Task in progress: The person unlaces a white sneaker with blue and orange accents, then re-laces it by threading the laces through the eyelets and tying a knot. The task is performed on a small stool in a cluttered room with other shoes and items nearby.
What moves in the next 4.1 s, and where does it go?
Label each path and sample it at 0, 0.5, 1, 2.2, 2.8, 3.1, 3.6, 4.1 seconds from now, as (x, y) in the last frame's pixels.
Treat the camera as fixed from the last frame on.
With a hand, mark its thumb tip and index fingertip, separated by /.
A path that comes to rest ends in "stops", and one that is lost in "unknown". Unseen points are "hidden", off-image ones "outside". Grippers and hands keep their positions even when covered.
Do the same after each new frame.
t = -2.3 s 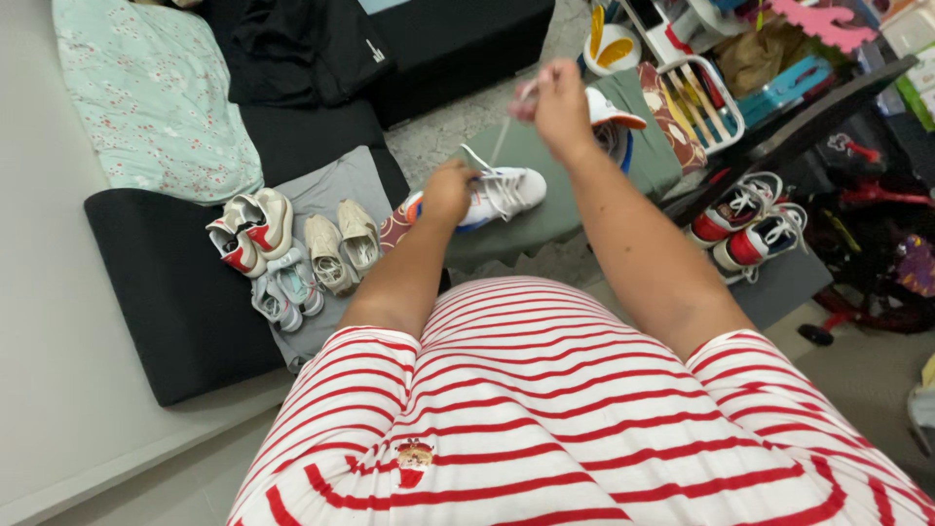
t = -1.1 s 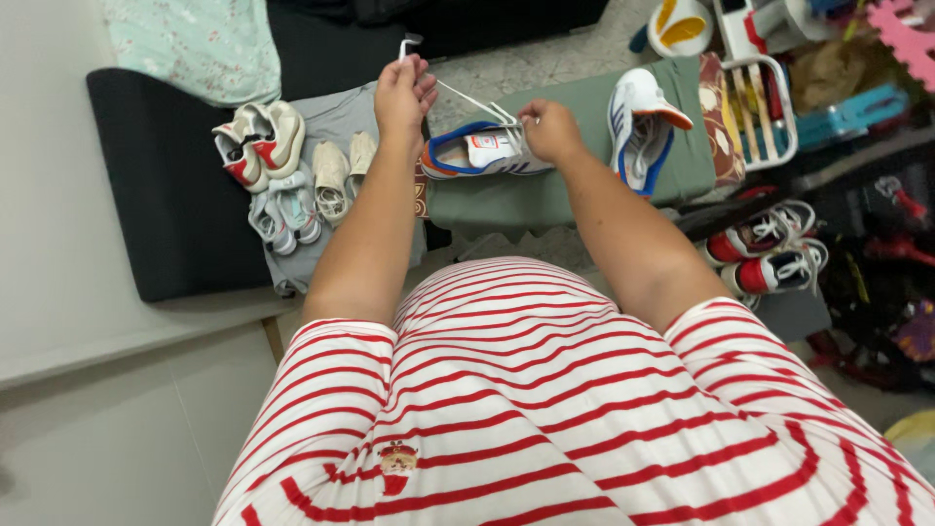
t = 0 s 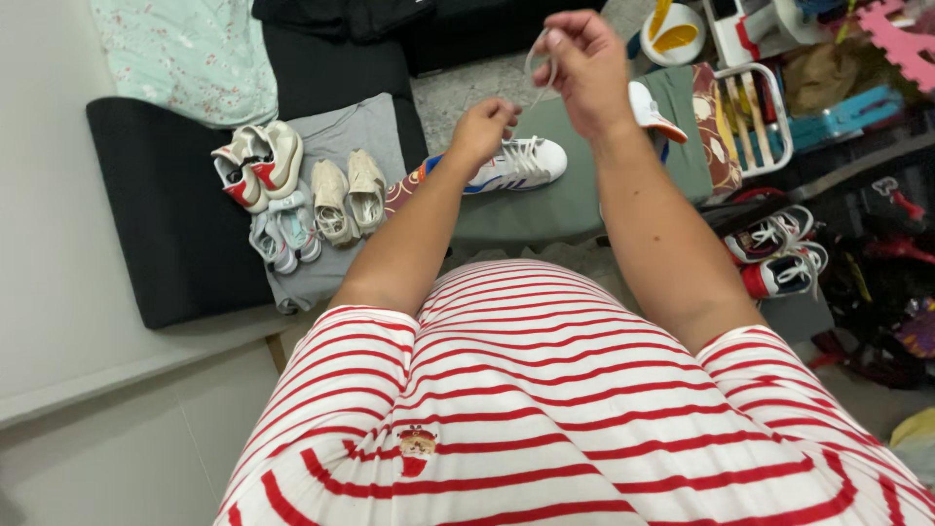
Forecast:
white sneaker with blue and orange accents: (497, 167) (497, 167) (497, 167) (533, 152) (543, 137) (548, 132) (553, 130) (526, 126)
white shoelace: (523, 117) (574, 102) (579, 114) (552, 132) (561, 126) (575, 139) (578, 128) (544, 107)
left hand: (508, 110)/(515, 116) (542, 119)/(533, 83) (566, 131)/(565, 134) (520, 147)/(521, 132) (544, 132)/(547, 120) (550, 128)/(554, 116) (549, 122)/(549, 108) (537, 107)/(529, 87)
right hand: (556, 32)/(554, 21) outside/(655, 14) (695, 0)/(698, 6) (560, 124)/(560, 119) (560, 122)/(559, 123) (564, 122)/(560, 122) (564, 115)/(561, 116) (544, 115)/(549, 103)

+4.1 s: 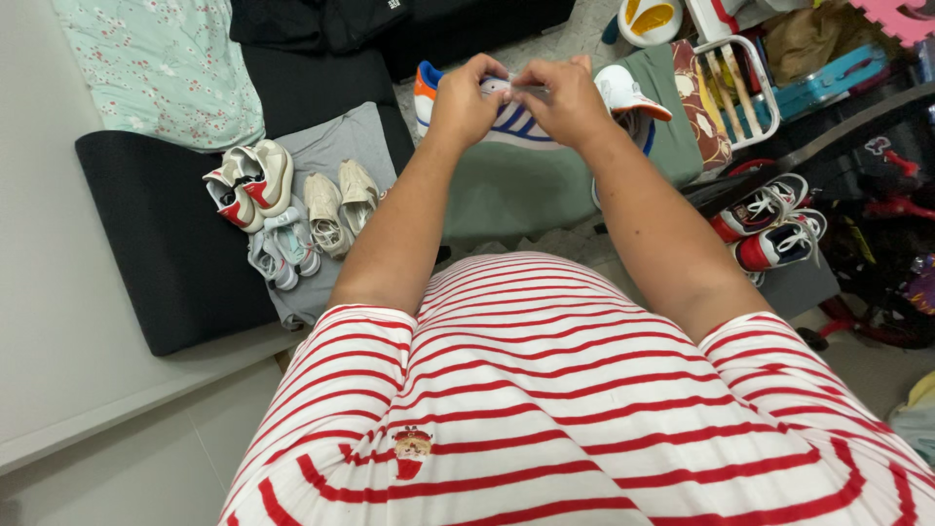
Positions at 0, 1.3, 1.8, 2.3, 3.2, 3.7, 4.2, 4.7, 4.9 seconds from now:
white sneaker with blue and orange accents: (500, 111) (509, 144) (514, 143) (516, 154) (540, 119) (541, 102) (564, 78) (566, 78) (558, 95)
white shoelace: (517, 91) hidden hidden (552, 154) (563, 79) (562, 64) (581, 35) (576, 57) (558, 137)
left hand: (510, 92)/(501, 72) (517, 163)/(509, 154) (493, 165)/(483, 120) (493, 144)/(487, 136) (530, 98)/(523, 89) (528, 81)/(520, 77) (536, 62)/(536, 55) (538, 73)/(540, 56) (540, 85)/(540, 72)

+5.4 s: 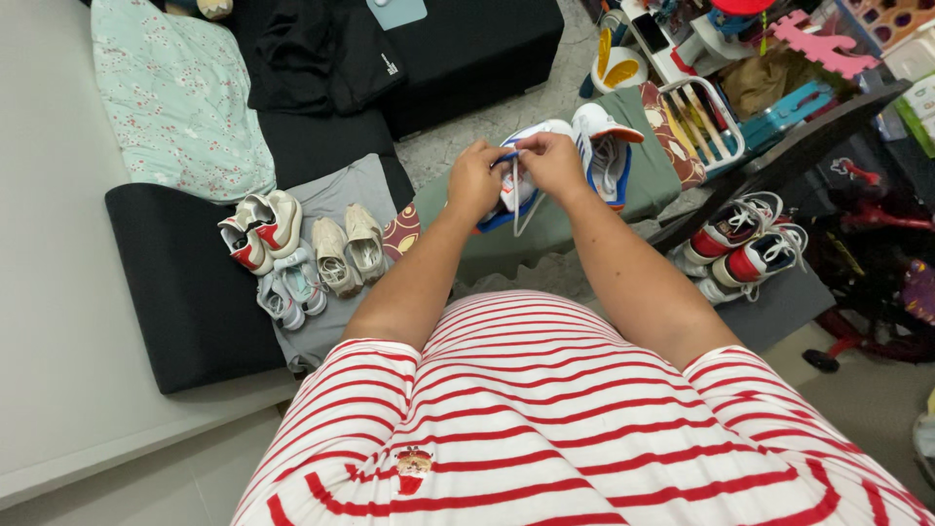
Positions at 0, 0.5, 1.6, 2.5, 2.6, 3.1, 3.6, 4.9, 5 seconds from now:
white sneaker with blue and orange accents: (519, 175) (507, 192) (499, 186) (470, 175) (470, 175) (465, 166) (470, 163) (479, 175) (480, 177)
white shoelace: (517, 197) (517, 215) (503, 167) (455, 129) (443, 129) (464, 151) (462, 145) (507, 142) (509, 145)
left hand: (506, 165)/(510, 151) (508, 181)/(509, 167) (492, 191)/(480, 163) (404, 102)/(395, 88) (400, 113)/(373, 88) (441, 168)/(435, 159) (462, 194)/(455, 176) (464, 201)/(466, 184) (465, 203)/(466, 182)
right hand: (520, 153)/(515, 146) (521, 155)/(527, 157) (515, 83)/(516, 85) (470, 108)/(477, 110) (479, 143)/(488, 138) (476, 141)/(479, 136) (471, 137)/(472, 130) (583, 48)/(584, 44) (606, 42)/(606, 38)

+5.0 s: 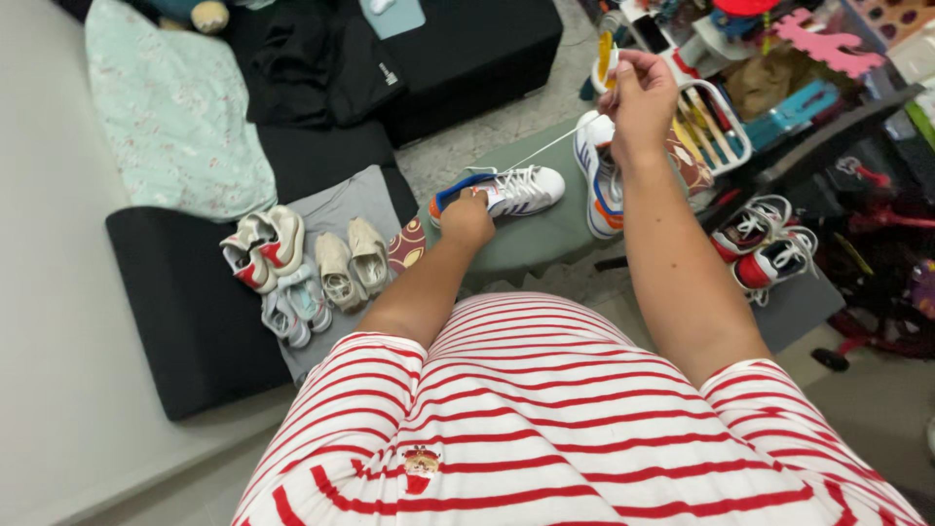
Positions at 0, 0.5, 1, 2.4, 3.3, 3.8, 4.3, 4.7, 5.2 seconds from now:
white sneaker with blue and orange accents: (498, 194) (508, 193) (516, 198) (526, 191) (517, 172) (509, 211) (525, 217) (544, 238) (548, 234)
white shoelace: (529, 164) (546, 172) (549, 190) (552, 193) (517, 158) (540, 180) (559, 208) (572, 239) (571, 230)
left hand: (483, 220)/(483, 199) (491, 220)/(495, 204) (509, 209)/(506, 199) (521, 188)/(522, 173) (504, 167)/(494, 154) (506, 206)/(496, 204) (523, 228)/(519, 225) (515, 218)/(517, 205) (534, 213)/(528, 206)
right hand: (624, 59)/(624, 55) (653, 95)/(657, 88) (573, 171)/(573, 162) (533, 180)/(526, 177) (522, 166)/(526, 159) (604, 91)/(605, 89) (617, 123)/(613, 124) (611, 181)/(606, 178) (587, 207)/(588, 205)

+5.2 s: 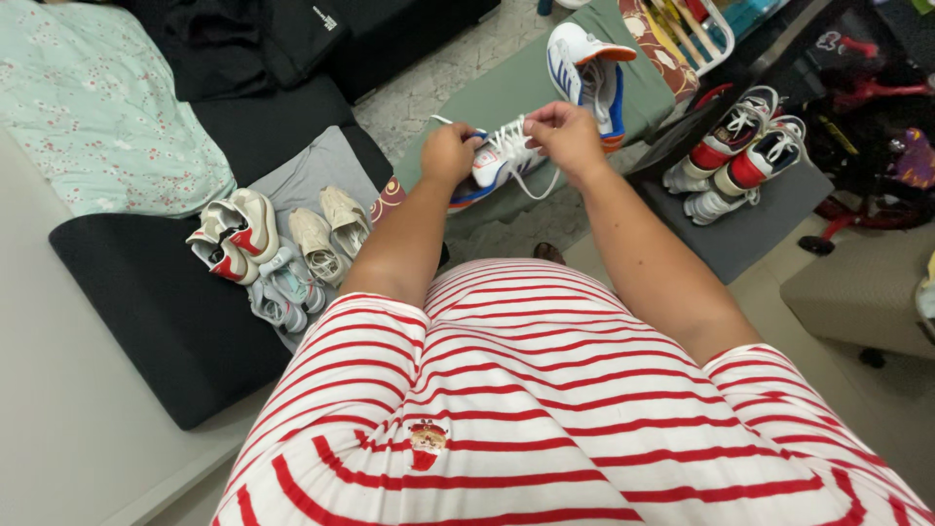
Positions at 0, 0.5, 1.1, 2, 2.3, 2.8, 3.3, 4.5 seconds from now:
white sneaker with blue and orange accents: (494, 161) (505, 113) (479, 123) (460, 140) (464, 138) (474, 133) (459, 131) (457, 136)
white shoelace: (516, 152) (506, 74) (483, 86) (446, 111) (452, 113) (467, 109) (439, 113) (444, 129)
left hand: (479, 142)/(473, 136) (468, 116)/(473, 105) (462, 124)/(461, 114) (441, 137)/(443, 140) (453, 135)/(449, 135) (465, 126)/(459, 130) (380, 102)/(376, 105) (438, 143)/(430, 132)
right hand: (528, 124)/(529, 122) (486, 113)/(491, 111) (471, 117)/(476, 114) (462, 150)/(457, 138) (470, 155)/(461, 137) (493, 162)/(474, 137) (484, 162)/(470, 131) (491, 155)/(477, 122)

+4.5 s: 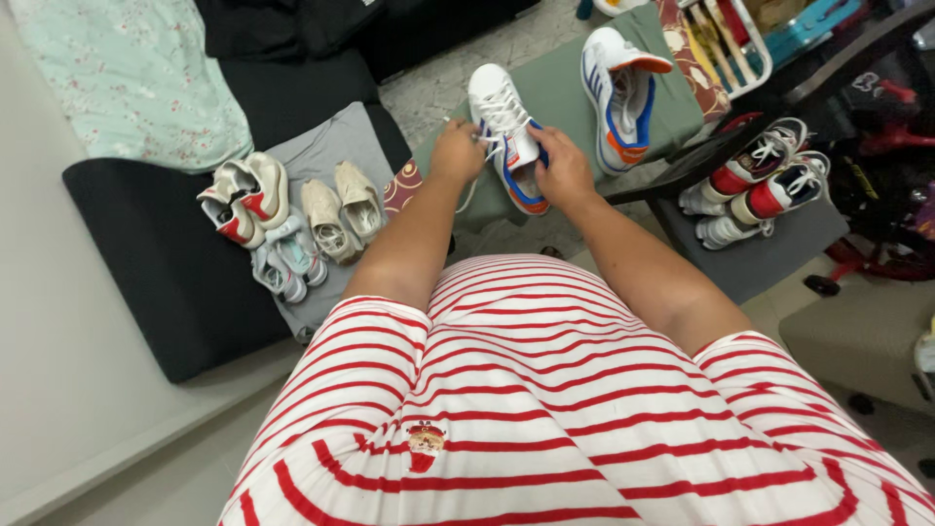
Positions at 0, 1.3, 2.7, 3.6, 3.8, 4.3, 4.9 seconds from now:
white shoelace: (491, 129) (511, 106) (517, 87) (490, 123) (494, 124) (511, 130) (551, 128)
left hand: (483, 142)/(477, 129) (527, 42)/(523, 36) (547, 115)/(531, 113) (512, 167)/(515, 141) (511, 169)/(515, 145) (510, 170)/(519, 147) (506, 165)/(503, 121)
right hand: (540, 162)/(531, 127) (543, 149)/(544, 131) (547, 114)/(543, 103) (526, 148)/(522, 142) (527, 150)/(524, 144) (548, 137)/(545, 138) (683, 91)/(670, 95)

